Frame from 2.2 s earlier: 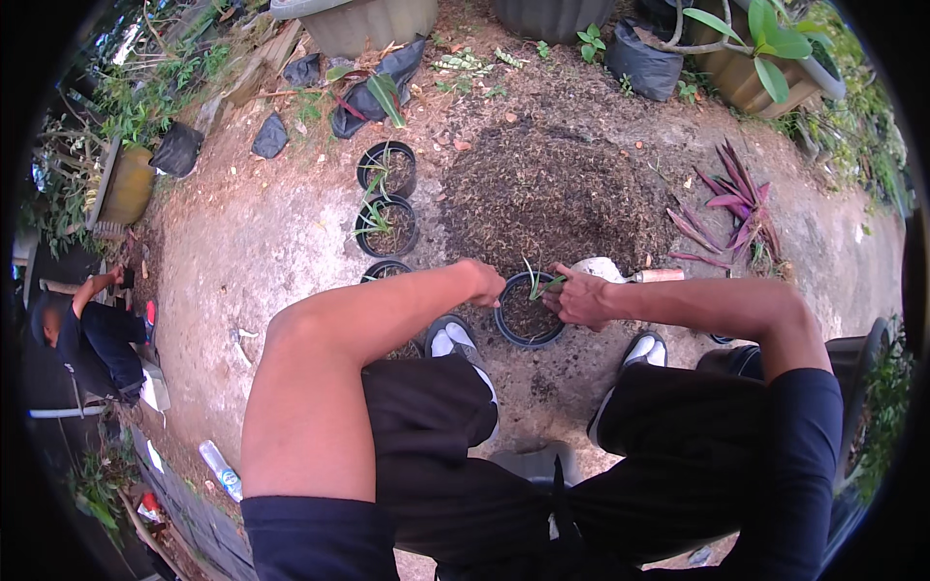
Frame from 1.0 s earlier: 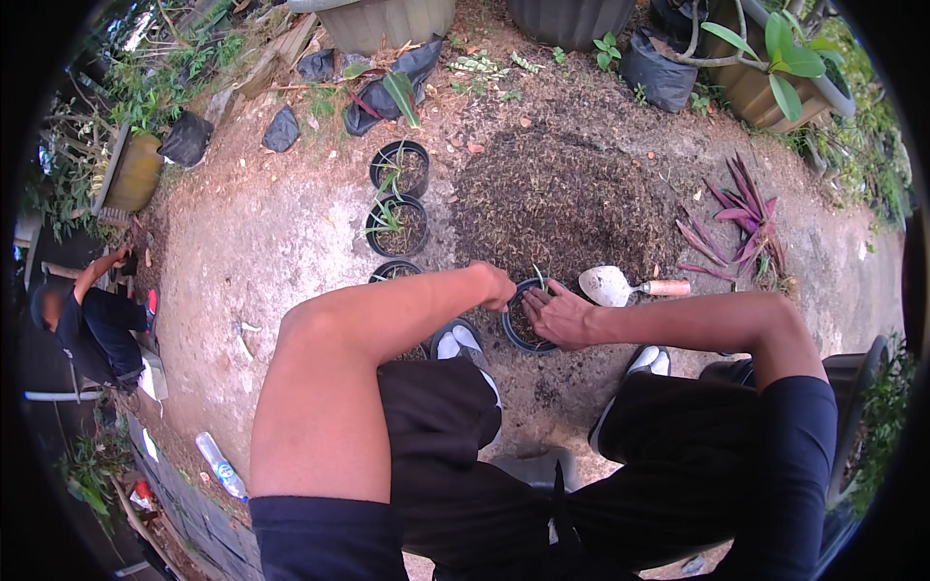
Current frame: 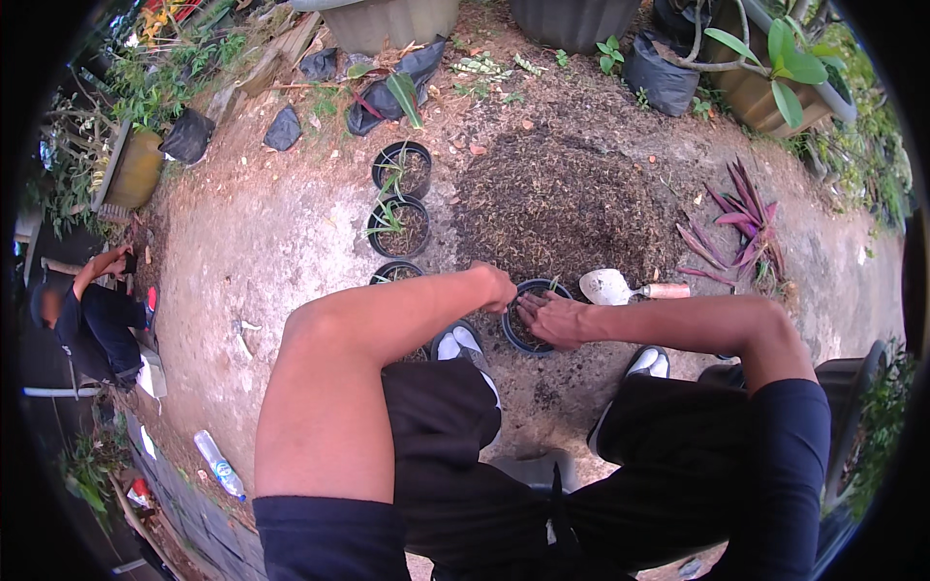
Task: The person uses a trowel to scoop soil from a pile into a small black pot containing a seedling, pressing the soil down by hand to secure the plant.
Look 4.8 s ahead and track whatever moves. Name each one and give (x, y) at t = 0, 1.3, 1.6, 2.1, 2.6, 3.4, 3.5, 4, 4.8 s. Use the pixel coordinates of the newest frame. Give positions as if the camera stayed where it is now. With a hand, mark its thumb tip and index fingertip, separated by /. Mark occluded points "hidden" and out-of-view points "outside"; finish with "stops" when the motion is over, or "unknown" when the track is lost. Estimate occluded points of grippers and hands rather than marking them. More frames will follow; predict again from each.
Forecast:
metal trowel with wooden handle: (618, 289) (618, 289) (618, 289) (618, 289) (611, 290) (627, 326) (624, 332) (627, 284) (606, 293)
left hand: (497, 314)/(494, 304) (501, 316)/(494, 301) (502, 316)/(496, 301) (501, 316)/(491, 301) (499, 313)/(477, 301) (500, 315)/(486, 303) (499, 315)/(484, 303) (500, 309)/(486, 313) (474, 299)/(464, 305)
right hand: (542, 332)/(524, 305) (553, 332)/(533, 304) (558, 333)/(535, 310) (664, 282)/(651, 263) (661, 312)/(647, 276) (658, 330)/(662, 312) (656, 335)/(660, 319) (658, 301)/(662, 292) (638, 301)/(644, 291)

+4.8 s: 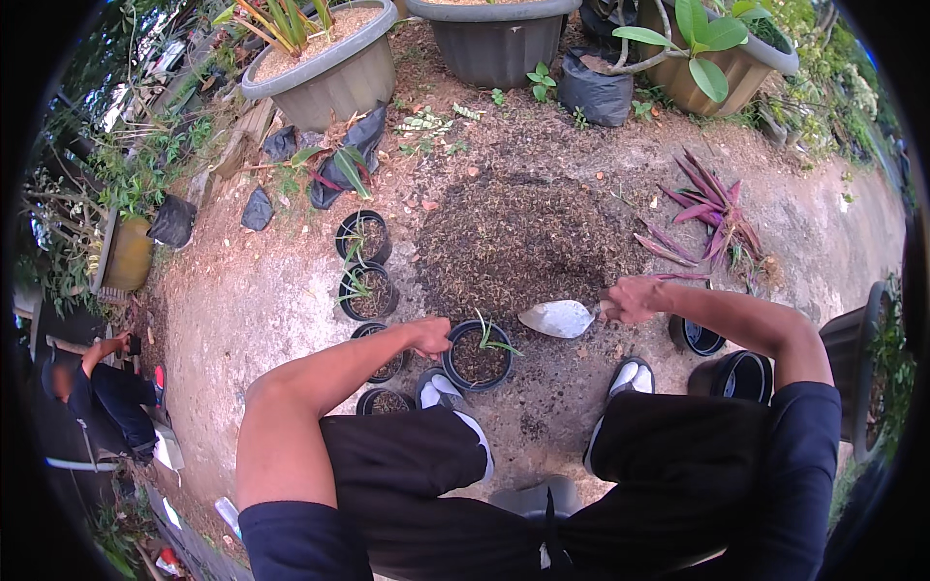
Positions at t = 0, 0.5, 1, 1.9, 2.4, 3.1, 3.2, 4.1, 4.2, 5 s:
metal trowel with wooden handle: (571, 318) (568, 314) (577, 308) (599, 329) (552, 336) (557, 351) (554, 350) (541, 356) (541, 351) (628, 316)
left hand: (448, 346)/(441, 353) (447, 346)/(438, 353) (467, 345)/(458, 356) (481, 336)/(475, 340) (472, 333)/(470, 339) (474, 344)/(472, 355) (472, 344)/(470, 356) (468, 346)/(469, 356) stops
right hand: (606, 319)/(613, 307) (598, 317)/(605, 306) (604, 322)/(618, 312) (640, 331)/(642, 307) (586, 339)/(604, 313) (586, 348)/(596, 334) (585, 350)/(594, 336) (576, 358)/(575, 349) (576, 357)/(575, 347) (657, 314)/(677, 294)

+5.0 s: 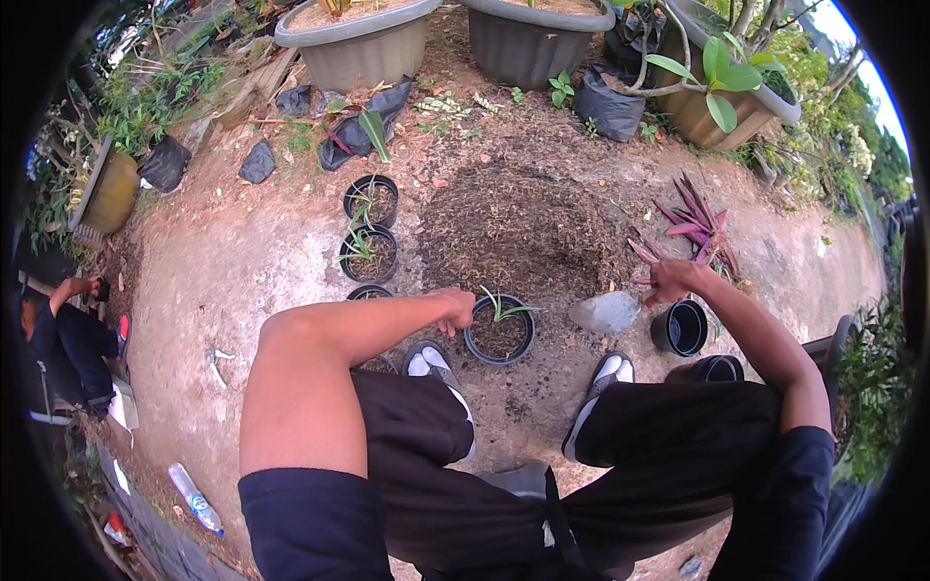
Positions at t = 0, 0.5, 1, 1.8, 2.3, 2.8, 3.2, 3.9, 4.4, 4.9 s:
metal trowel with wooden handle: (616, 309) (606, 307) (577, 299) (594, 307) (568, 329) (543, 330) (564, 330) (588, 315) (576, 295) (575, 286)
right hand: (644, 309)/(663, 294) (623, 336)/(638, 323) (590, 318)/(611, 318) (637, 314)/(645, 304) (605, 322)/(616, 307) (578, 325)/(585, 310) (598, 322)/(611, 309) (623, 317)/(634, 311) (598, 305)/(617, 308) (603, 315)/(605, 307)

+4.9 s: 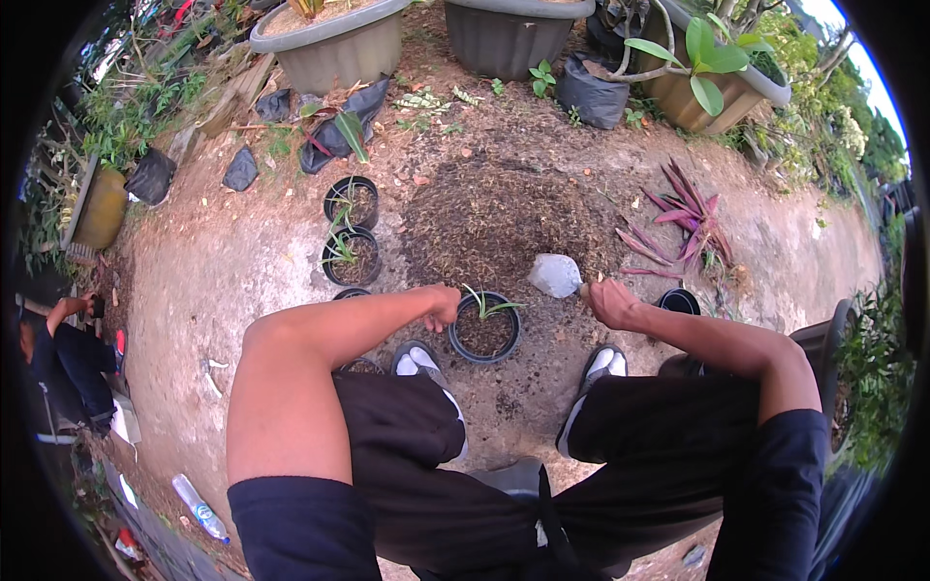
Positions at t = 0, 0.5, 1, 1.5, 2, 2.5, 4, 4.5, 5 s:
metal trowel with wooden handle: (562, 279) (553, 292) (577, 302) (558, 301) (542, 310) (525, 307) (556, 289) stops
right hand: (593, 308)/(594, 300) (570, 308)/(588, 313) (609, 311)/(621, 303) (604, 299)/(608, 276) (573, 298)/(582, 284) (564, 302)/(564, 289) (581, 302)/(588, 291) (519, 350)/(477, 332) (525, 356)/(493, 338)

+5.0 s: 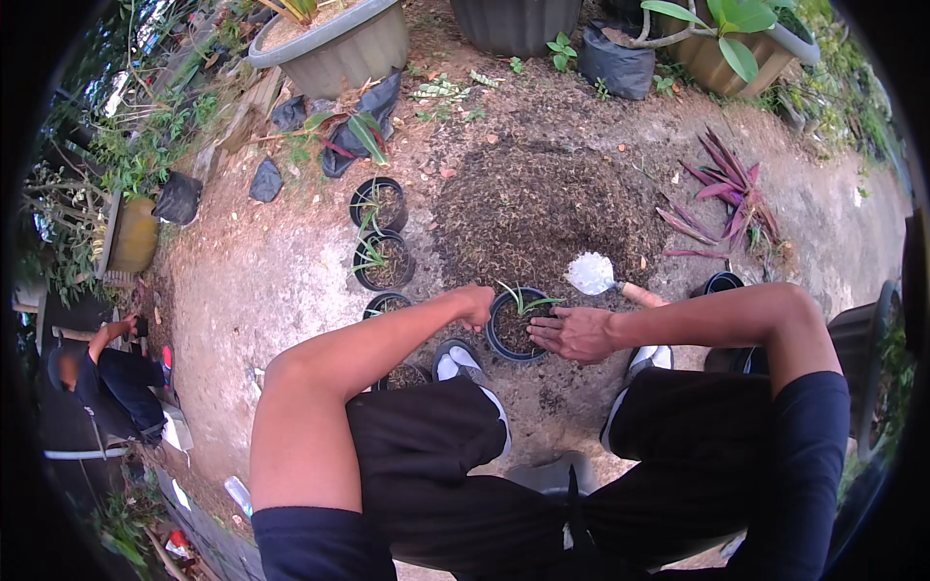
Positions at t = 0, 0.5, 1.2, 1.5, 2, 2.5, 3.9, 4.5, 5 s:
right hand: (569, 351)/(536, 333) (563, 344)/(534, 323) (559, 355)/(518, 334) (558, 358)/(520, 335) (554, 362)/(511, 344) (565, 363)/(527, 342) (565, 355)/(551, 339) (564, 348)/(549, 329) (566, 344)/(541, 317)

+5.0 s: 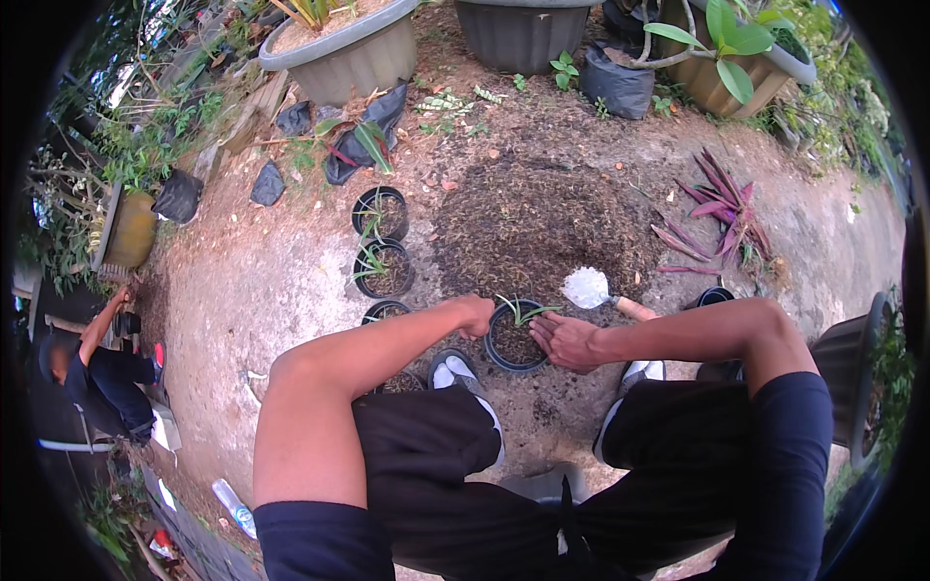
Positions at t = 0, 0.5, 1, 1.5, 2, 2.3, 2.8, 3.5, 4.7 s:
right hand: (561, 356)/(537, 329) (552, 346)/(529, 323) (561, 344)/(533, 327) (550, 362)/(523, 340) (560, 365)/(525, 342) (554, 367)/(514, 343) (546, 369)/(511, 341) (547, 368)/(506, 341) (560, 382)/(513, 358)

